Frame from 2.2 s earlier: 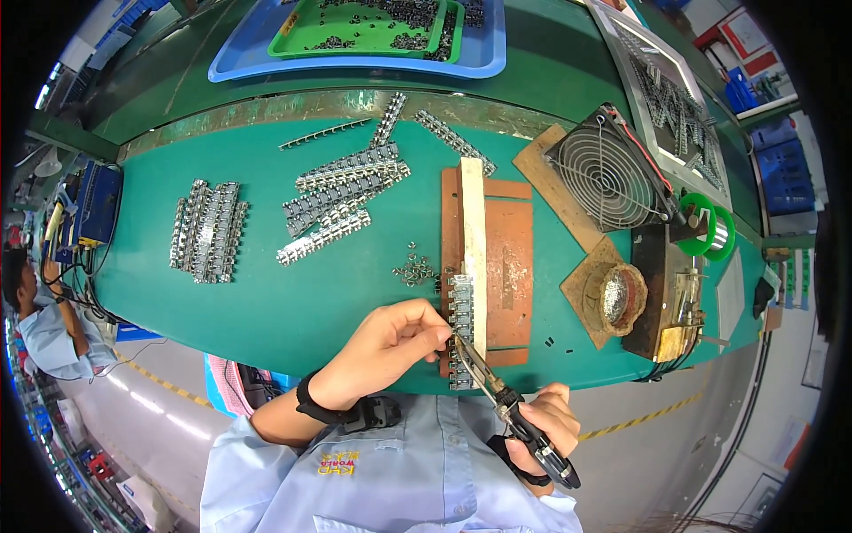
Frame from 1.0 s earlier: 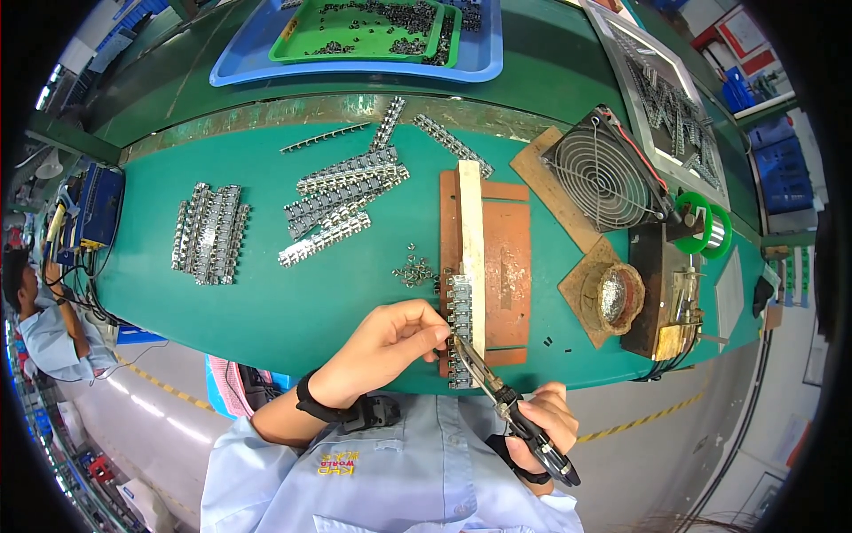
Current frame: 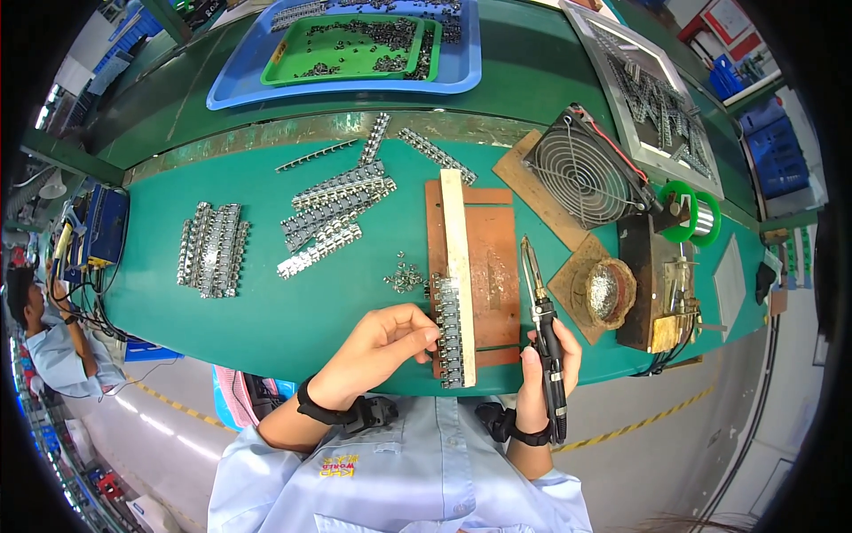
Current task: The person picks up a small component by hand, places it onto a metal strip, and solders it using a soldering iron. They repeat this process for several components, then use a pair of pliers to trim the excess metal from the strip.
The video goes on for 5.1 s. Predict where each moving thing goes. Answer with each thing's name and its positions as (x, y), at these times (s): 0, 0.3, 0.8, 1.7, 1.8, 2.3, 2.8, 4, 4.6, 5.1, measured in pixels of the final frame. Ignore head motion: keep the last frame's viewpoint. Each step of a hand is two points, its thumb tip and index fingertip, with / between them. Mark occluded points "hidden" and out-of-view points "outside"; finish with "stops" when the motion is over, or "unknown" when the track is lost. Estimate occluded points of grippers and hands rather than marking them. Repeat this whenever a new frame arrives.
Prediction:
black soldering iron: (546, 333) (544, 336) (543, 338) (544, 343) (541, 351) (543, 353) (540, 349) stops
metal strip: (449, 332) (449, 332) (449, 332) (452, 332) (452, 332) (305, 299) (221, 252) hidden hidden hidden
left hand: (435, 334)/(436, 340) (427, 329)/(433, 337) (426, 323)/(430, 333) (445, 355)/(441, 357) (448, 356)/(444, 359) (308, 325)/(309, 320) (252, 271)/(245, 258) (316, 208)/(311, 179) (324, 205)/(327, 191) (336, 211)/(331, 187)
right hand: (527, 349)/(556, 320) (523, 351)/(551, 323) (522, 349)/(549, 322) (524, 347)/(550, 324) (522, 350)/(547, 326) (524, 360)/(547, 333) stops

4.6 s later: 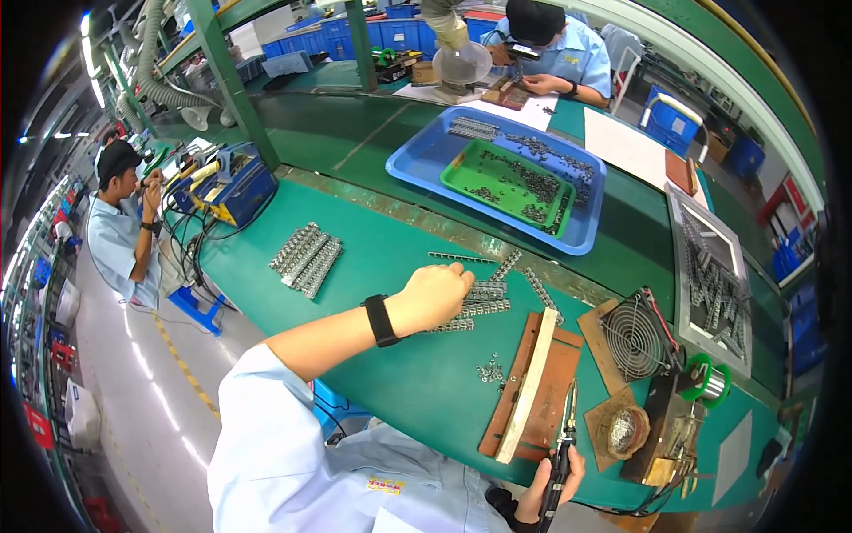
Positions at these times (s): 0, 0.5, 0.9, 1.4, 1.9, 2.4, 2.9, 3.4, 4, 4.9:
metal strip: hidden (464, 289) (465, 288) (485, 313) (502, 413) (506, 410) (507, 412) stops
left hand: (452, 296)/(458, 287) (457, 304)/(462, 286) (460, 300)/(465, 284) (484, 302)/(495, 286) (501, 404)/(516, 388) (504, 400)/(507, 389) (503, 404)/(507, 389) (505, 406)/(517, 379) (486, 456)/(513, 417) (479, 351)/(489, 343)

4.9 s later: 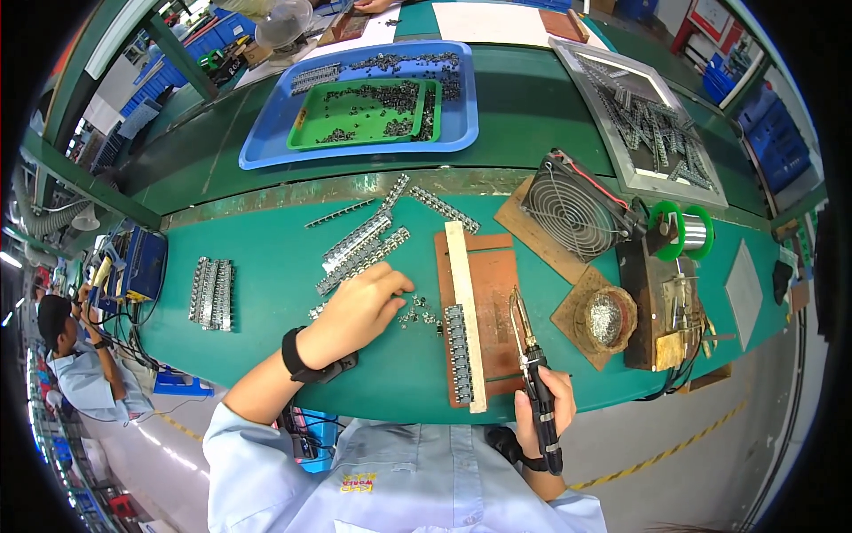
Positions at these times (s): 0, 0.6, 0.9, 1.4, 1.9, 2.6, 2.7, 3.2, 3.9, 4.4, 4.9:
black soldering iron: (535, 374) (530, 374) (535, 372) (536, 373) (537, 373) (522, 386) (519, 385) (516, 385) stops
small black component: hidden (434, 317) (446, 316) stops
left hand: (397, 303)/(404, 290) (426, 318)/(428, 314) (431, 314)/(438, 311) (436, 319)/(439, 310) stops
right hand: (519, 393)/(540, 371) (515, 396)/(537, 373) (518, 399)/(540, 374) (518, 401)/(542, 375) (519, 402)/(545, 375) (512, 418)/(537, 384) (509, 418)/(534, 385) (506, 420)/(531, 384) (504, 418)/(523, 382) (507, 422)/(527, 386) (503, 424)/(519, 390)

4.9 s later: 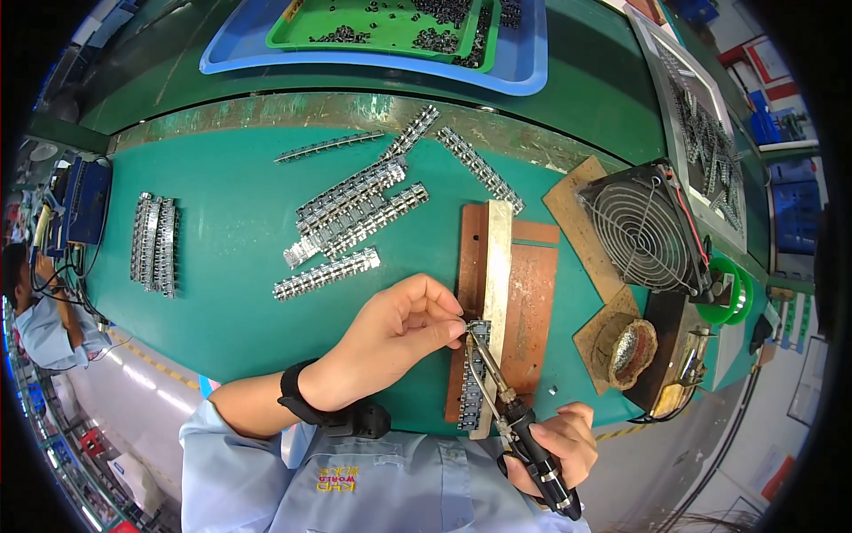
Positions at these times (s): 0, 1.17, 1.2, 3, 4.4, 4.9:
black soldering iron: (522, 421) (556, 397) (557, 398) (552, 397) stops
left hand: (459, 329)/(458, 315) (393, 339)/(400, 326) (392, 338)/(399, 326) (452, 342)/(451, 307) stops
right hand: (503, 453)/(534, 430) (529, 438)/(568, 409) (528, 437)/(567, 409) (522, 431)/(563, 408) stops

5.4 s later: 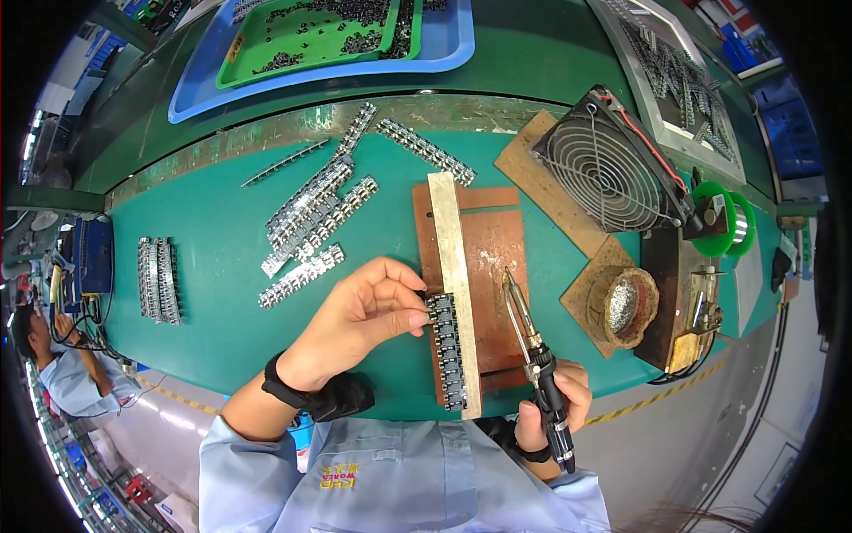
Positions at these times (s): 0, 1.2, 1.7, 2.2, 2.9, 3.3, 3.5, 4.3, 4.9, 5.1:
black soldering iron: (541, 366) (505, 398) (506, 402) (504, 403) (539, 368) stops
right hand: (513, 403)/(557, 375) (487, 434)/(523, 401) (488, 437)/(525, 406) (487, 441)/(522, 407) (512, 399)/(551, 377) (515, 392)/(550, 373) (517, 387)/(550, 369) (514, 391)/(550, 373) (506, 393)/(546, 376) (504, 395)/(545, 375)

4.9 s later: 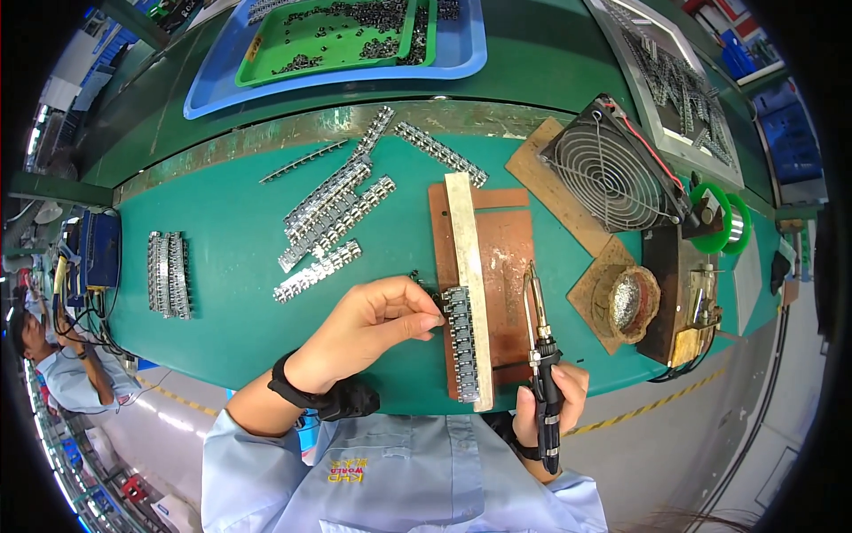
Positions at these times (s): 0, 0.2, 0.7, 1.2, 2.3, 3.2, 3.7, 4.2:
black soldering iron: (545, 364) (544, 361) (540, 363) (541, 362) (520, 403) (517, 400) (516, 406) (511, 407)
left hand: (430, 322)/(434, 312) (435, 322)/(436, 298) stops
right hand: (515, 387)/(554, 369) (514, 389)/(553, 368) (510, 386)/(551, 368) (514, 390)/(551, 370) (504, 438)/(537, 406) (499, 433)/(530, 404) (501, 437)/(533, 409) (496, 436)/(526, 410)

